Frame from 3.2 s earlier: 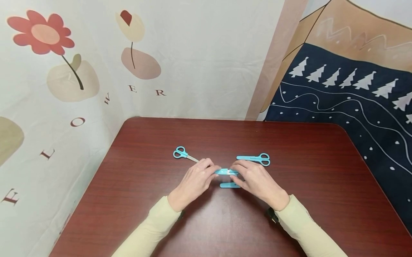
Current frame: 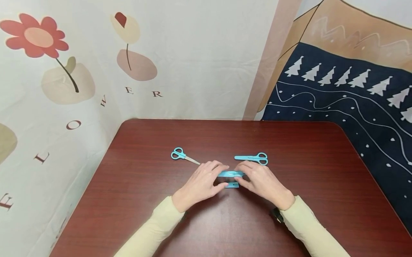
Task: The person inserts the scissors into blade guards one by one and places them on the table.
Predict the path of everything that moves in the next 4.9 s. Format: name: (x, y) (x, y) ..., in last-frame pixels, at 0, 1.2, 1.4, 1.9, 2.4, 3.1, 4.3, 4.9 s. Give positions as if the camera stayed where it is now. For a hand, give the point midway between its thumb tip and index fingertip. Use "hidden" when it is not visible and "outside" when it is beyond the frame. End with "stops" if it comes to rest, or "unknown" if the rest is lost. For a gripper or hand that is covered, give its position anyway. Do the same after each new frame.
small blue-handled scissors: (239, 174) (257, 170) (256, 171) (258, 171) stops
blue plastic blade guard: (227, 174) (246, 170) stops
small blue-handled scissors: (183, 156) (183, 156) (183, 156) (183, 156) (183, 156) (183, 156) (180, 155) (197, 156)
left hand: (222, 176) (200, 175) (201, 176) (208, 178) (196, 177) (160, 164) (144, 168) (162, 168)
right hand: (230, 176) (252, 173) (251, 173) (251, 173) (245, 167) (217, 167) (170, 163) (193, 159)

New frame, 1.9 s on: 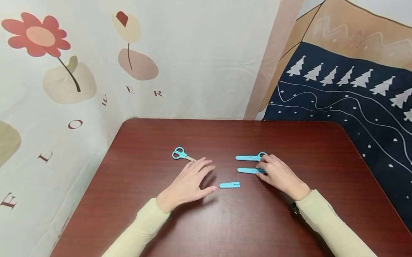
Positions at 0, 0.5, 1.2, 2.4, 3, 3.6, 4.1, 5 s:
small blue-handled scissors: (185, 156) (185, 156) (185, 156) (181, 154) (198, 156) (202, 157) (205, 157) (231, 156)
left hand: (209, 178) (197, 177) (161, 163) (145, 168) (163, 167) unknown
right hand: (252, 173) (246, 167) (218, 167) (172, 162) (194, 159) (195, 161) (200, 159) (226, 159)

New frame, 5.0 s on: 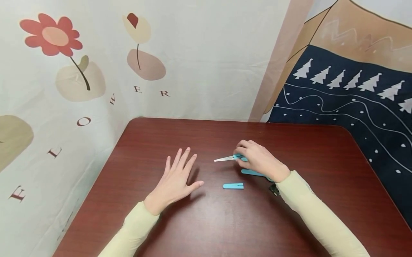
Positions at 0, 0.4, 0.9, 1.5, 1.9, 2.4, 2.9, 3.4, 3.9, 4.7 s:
small blue-handled scissors: (236, 157) (250, 163) (262, 169) (270, 172) (271, 173) (269, 173) (265, 174) (259, 175) (253, 177) (249, 178)
blue plastic blade guard: (233, 186) (233, 186) (233, 186) (234, 186) (234, 186) (230, 186) (223, 180) (220, 176) stops
left hand: (193, 169) (212, 171) (224, 177) (231, 185) (227, 189) (219, 186) (211, 182) stops
right hand: (231, 159) (245, 166) (258, 172) (265, 175) (268, 175) (264, 176) (260, 177) (255, 178) (249, 179) (245, 180)

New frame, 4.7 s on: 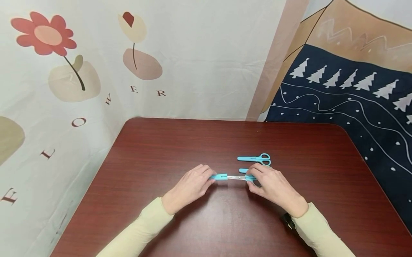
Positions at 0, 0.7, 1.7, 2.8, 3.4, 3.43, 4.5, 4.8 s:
small blue-handled scissors: (247, 178) (244, 178) (240, 178) (239, 178) stops
right hand: (243, 179) (240, 180) (234, 179) (233, 181) (231, 180) stops

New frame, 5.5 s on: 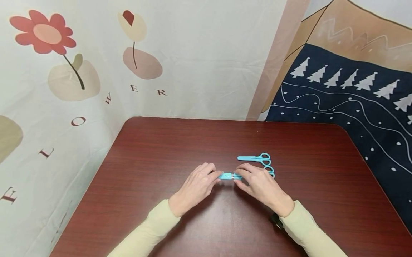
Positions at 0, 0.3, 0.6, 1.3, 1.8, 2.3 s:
small blue-handled scissors: (237, 176) (237, 177) (237, 177) (241, 180) (245, 181) (253, 184)
blue plastic blade guard: (225, 176) (226, 177) (226, 177) (230, 180) (233, 182) (240, 184)
left hand: (216, 178) (217, 179) (217, 178) (220, 183) (225, 184) (223, 180)
right hand: (229, 178) (228, 179) (228, 179) (232, 181) (235, 183) (245, 186)

